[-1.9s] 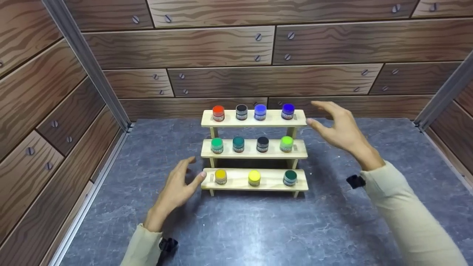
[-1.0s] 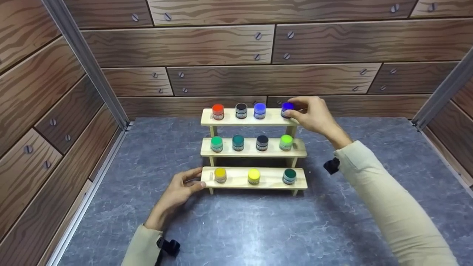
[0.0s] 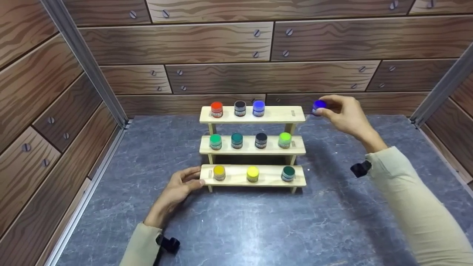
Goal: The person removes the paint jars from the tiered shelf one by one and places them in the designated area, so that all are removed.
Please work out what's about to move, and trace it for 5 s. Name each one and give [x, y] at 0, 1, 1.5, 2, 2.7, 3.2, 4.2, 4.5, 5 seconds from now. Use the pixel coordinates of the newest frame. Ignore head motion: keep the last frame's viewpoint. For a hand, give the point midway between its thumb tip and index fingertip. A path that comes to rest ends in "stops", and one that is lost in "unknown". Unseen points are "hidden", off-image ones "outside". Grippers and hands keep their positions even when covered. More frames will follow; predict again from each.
dark blue paint jar: [319, 108] [317, 138] [313, 148] stops
right hand: [321, 111] [320, 140] [316, 150] [315, 151] [318, 136] [310, 111] [269, 108] [264, 110] [273, 109]

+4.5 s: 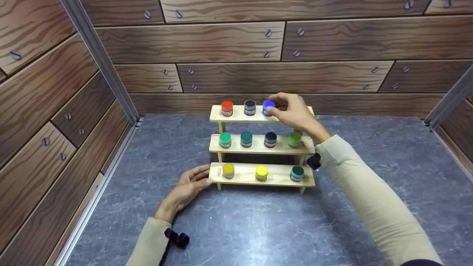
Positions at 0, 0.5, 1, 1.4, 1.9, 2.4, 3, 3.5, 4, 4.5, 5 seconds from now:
light blue paint jar: [268, 108] [277, 107] [300, 106] [320, 110] [337, 119] [343, 136] [339, 148] [335, 150] stops
right hand: [274, 109] [283, 108] [305, 108] [323, 112] [340, 121] [346, 136] [341, 149] [338, 150] [338, 151] [338, 128] [315, 108]

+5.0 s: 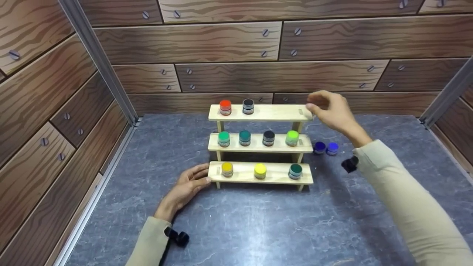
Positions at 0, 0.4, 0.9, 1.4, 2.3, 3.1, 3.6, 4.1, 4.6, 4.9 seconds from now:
black paint jar: [248, 106] [248, 106] [248, 106] [248, 107] [287, 105] [326, 113] [342, 122] [350, 138] [346, 148] [345, 149]
right hand: [313, 107] [285, 104] [259, 108] [254, 108] [292, 108] [329, 115] [346, 124] [353, 138] [348, 149] [347, 150]

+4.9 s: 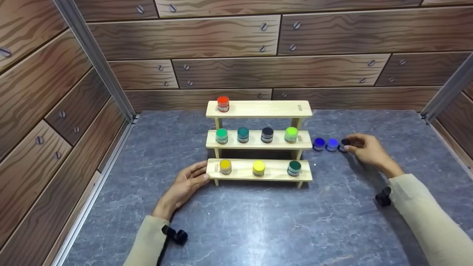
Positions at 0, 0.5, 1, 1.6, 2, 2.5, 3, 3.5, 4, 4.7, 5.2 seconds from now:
red paint jar: [223, 104] [223, 104] [223, 104] [223, 104] [223, 104] [223, 104] [223, 104] [223, 104] [238, 104] [288, 105] [313, 108]
right hand: [346, 146] [347, 146] [342, 118] [295, 97] [266, 94] [244, 100] [228, 106] [228, 107] [241, 108] [289, 109] [315, 112]

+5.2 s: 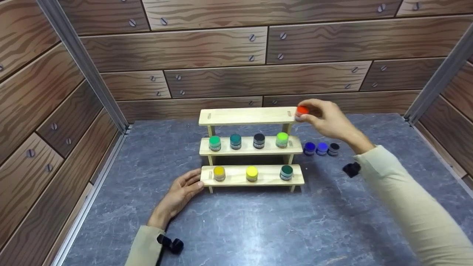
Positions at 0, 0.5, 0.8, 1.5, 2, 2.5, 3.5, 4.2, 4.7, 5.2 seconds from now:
red paint jar: [302, 114] [329, 118] [339, 123] [347, 139] [347, 147] stops
right hand: [303, 117] [331, 122] [341, 126] [350, 141] [349, 149] [348, 151] [338, 130] [305, 134] [293, 138] [288, 141]

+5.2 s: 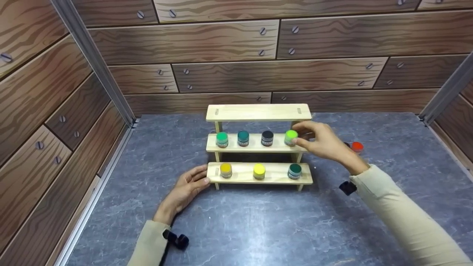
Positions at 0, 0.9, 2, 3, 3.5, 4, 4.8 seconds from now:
lime green paint jar: [291, 137] [307, 136] [321, 157] [320, 159] [320, 159] [320, 159] hidden
right hand: [297, 139] [311, 137] [326, 158] [327, 154] [322, 140] [293, 139] [272, 139]

